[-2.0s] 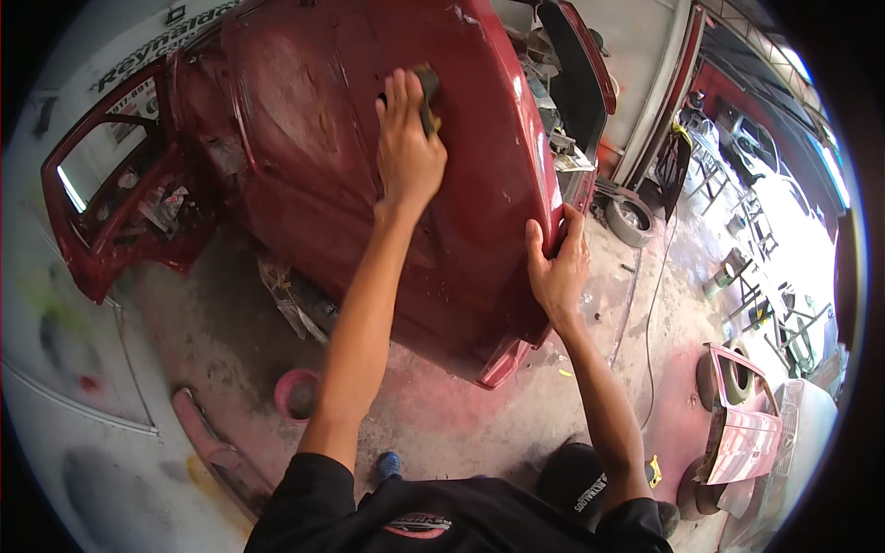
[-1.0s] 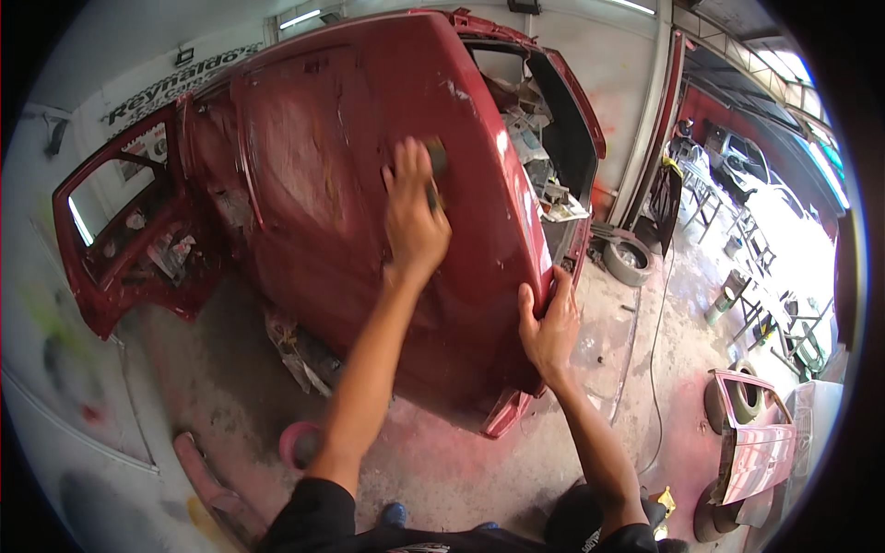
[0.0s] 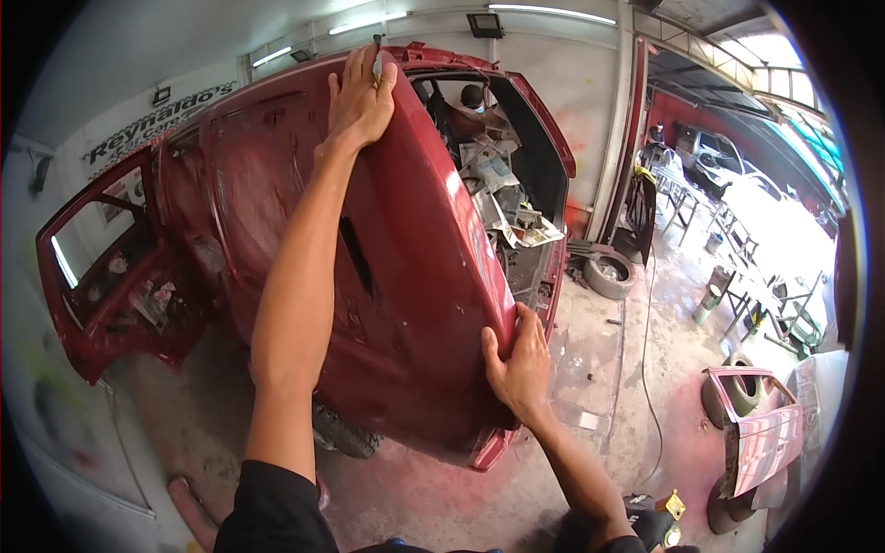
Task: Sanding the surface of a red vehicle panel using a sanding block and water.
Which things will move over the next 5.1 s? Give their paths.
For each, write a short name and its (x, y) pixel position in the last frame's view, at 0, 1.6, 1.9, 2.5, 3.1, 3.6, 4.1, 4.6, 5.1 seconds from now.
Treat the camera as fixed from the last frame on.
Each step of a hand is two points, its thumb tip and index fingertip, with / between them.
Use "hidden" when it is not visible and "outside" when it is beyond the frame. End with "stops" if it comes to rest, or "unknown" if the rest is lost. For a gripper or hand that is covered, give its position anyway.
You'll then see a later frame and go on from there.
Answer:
dark sanding block with yellow backing: (373, 65) (392, 155) (378, 118) (348, 93) (391, 130) (375, 88) (414, 118) (438, 238) (437, 299)
left hand: (403, 79)/(382, 48) (384, 156)/(385, 125) (366, 118)/(363, 95) (355, 99)/(351, 81) (378, 125)/(371, 101) (384, 100)/(383, 78) (408, 115)/(405, 83) (440, 235)/(429, 194) (465, 325)/(416, 274)
right hand: (488, 334)/(522, 308) (491, 336)/(525, 315) (498, 333)/(531, 313) (505, 333)/(537, 314) (503, 334)/(536, 316) (489, 328)/(523, 310) (490, 329)/(525, 312) (502, 325)/(532, 311) (502, 322)/(533, 306)

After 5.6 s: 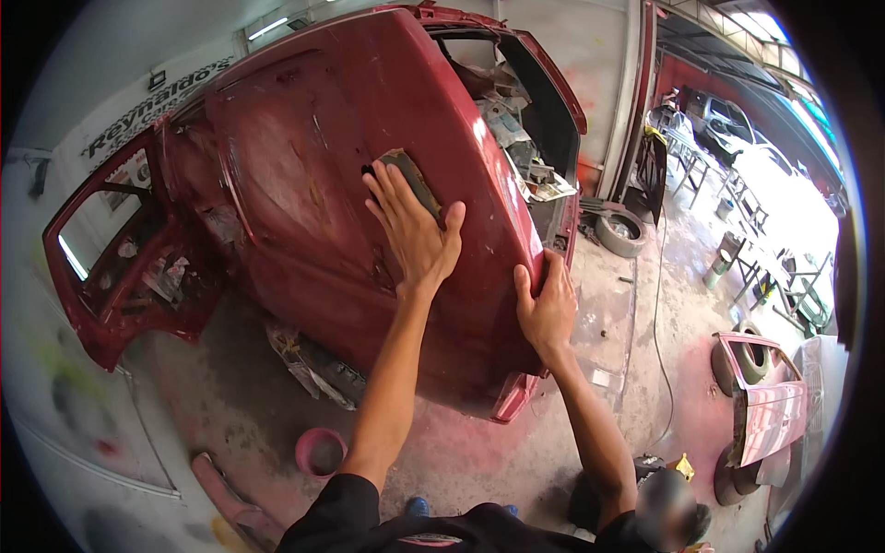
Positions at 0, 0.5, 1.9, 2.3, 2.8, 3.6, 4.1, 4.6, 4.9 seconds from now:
dark sanding block with yellow backing: (412, 187) (431, 198) (424, 157) (469, 174) (525, 270) (520, 270) (498, 209) (463, 125) (512, 231)
left hand: (478, 228)/(401, 187) (490, 213)/(405, 176) (484, 200)/(421, 149) (529, 225)/(458, 153) (551, 296)/(508, 214) (542, 311)/(512, 224) (514, 249)/(480, 166) (504, 189)/(466, 111) (535, 278)/(498, 194)

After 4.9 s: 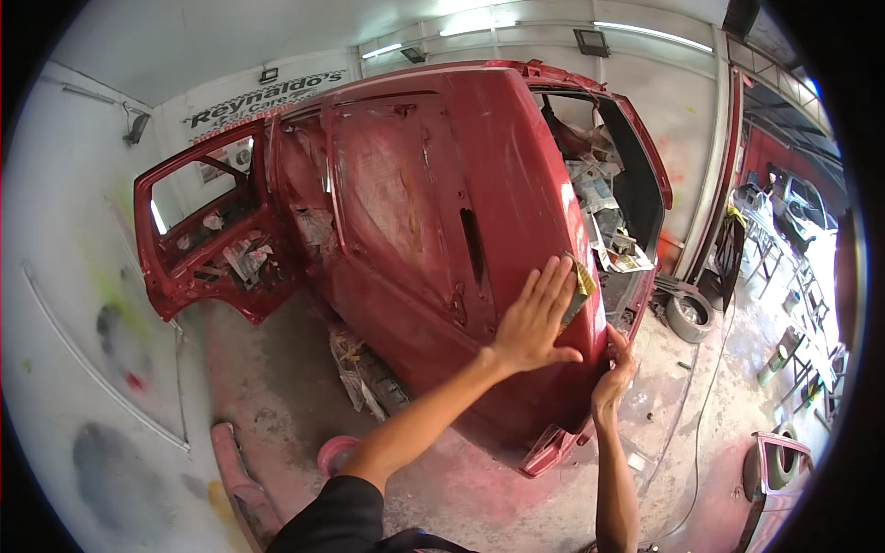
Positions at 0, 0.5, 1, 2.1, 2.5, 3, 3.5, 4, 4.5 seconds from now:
dark sanding block with yellow backing: (574, 289) (570, 231) (516, 141) (466, 111) (454, 114) (500, 222) (528, 362) (531, 381) (518, 266)
left hand: (586, 337)/(567, 253) (577, 272)/(552, 191) (549, 188)/(516, 120) (491, 126)/(453, 98) (484, 137)/(447, 109) (526, 252)/(480, 208) (554, 373)/(510, 325) (556, 393)/(507, 348) (552, 301)/(508, 256)
right hand: (631, 343)/(607, 326) (619, 345)/(597, 330) (607, 341)/(588, 325) (602, 341)/(587, 325) (599, 339)/(582, 326) (606, 334)/(589, 321) (611, 336)/(595, 323) (612, 334)/(595, 321) (624, 340)/(593, 322)

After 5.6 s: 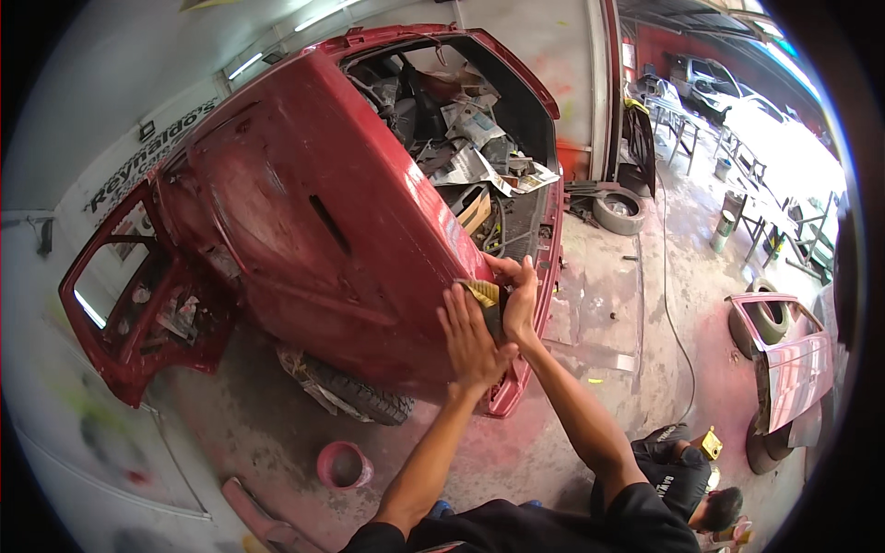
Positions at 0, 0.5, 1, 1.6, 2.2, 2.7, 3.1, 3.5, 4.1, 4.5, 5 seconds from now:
dark sanding block with yellow backing: (487, 310) (464, 273) (402, 191) (449, 229) (421, 213) (333, 162) (353, 198) (417, 257) (419, 339) (384, 435) (377, 471)
left hand: (512, 330)/(459, 275) (485, 302)/(429, 246) (451, 235)/(397, 184) (472, 249)/(422, 195) (461, 253)/(399, 196) (392, 189)/(338, 163) (401, 224)/(349, 198) (450, 268)/(397, 243) (399, 317)/(429, 319) (383, 440)/(393, 435) (370, 510)/(380, 514)
right hand: (531, 258)/(487, 258) (536, 260)/(488, 259) (539, 258)/(493, 257) (544, 261)/(495, 257) (542, 261)/(497, 258) (539, 260)/(495, 258) (542, 260)/(499, 257) (549, 255)/(511, 252) (430, 323)/(431, 300) (386, 420)/(390, 431) (377, 469)/(372, 473)

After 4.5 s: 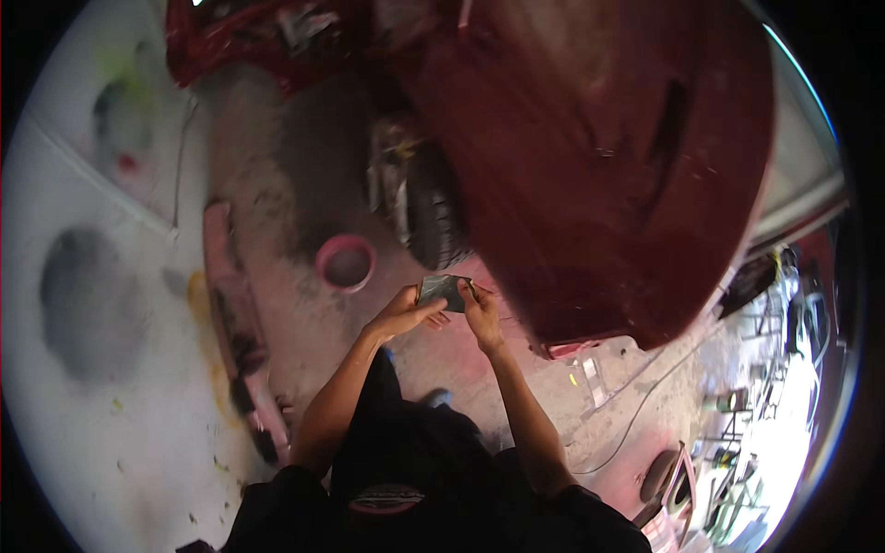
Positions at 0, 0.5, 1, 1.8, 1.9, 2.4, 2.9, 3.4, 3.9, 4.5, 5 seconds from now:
dark sanding block with yellow backing: (444, 293) (374, 301) (353, 308) (424, 244) (471, 250) (637, 317) (597, 276) (639, 324) (600, 273) (612, 257) (634, 272)
left hand: (444, 299)/(449, 298) (336, 331)/(340, 339) (301, 421)/(305, 428) (391, 132)/(394, 135) (478, 66)/(483, 73) unknown
right hand: (459, 282)/(451, 293) (376, 300)/(368, 299) (352, 310)/(353, 306) (420, 248)/(427, 243) (467, 251)/(471, 247) (636, 307)/(645, 334) (601, 242)/(614, 306) (632, 266)/(637, 336) (600, 233)/(618, 304) (615, 225)/(638, 300) (612, 228)/(648, 293)

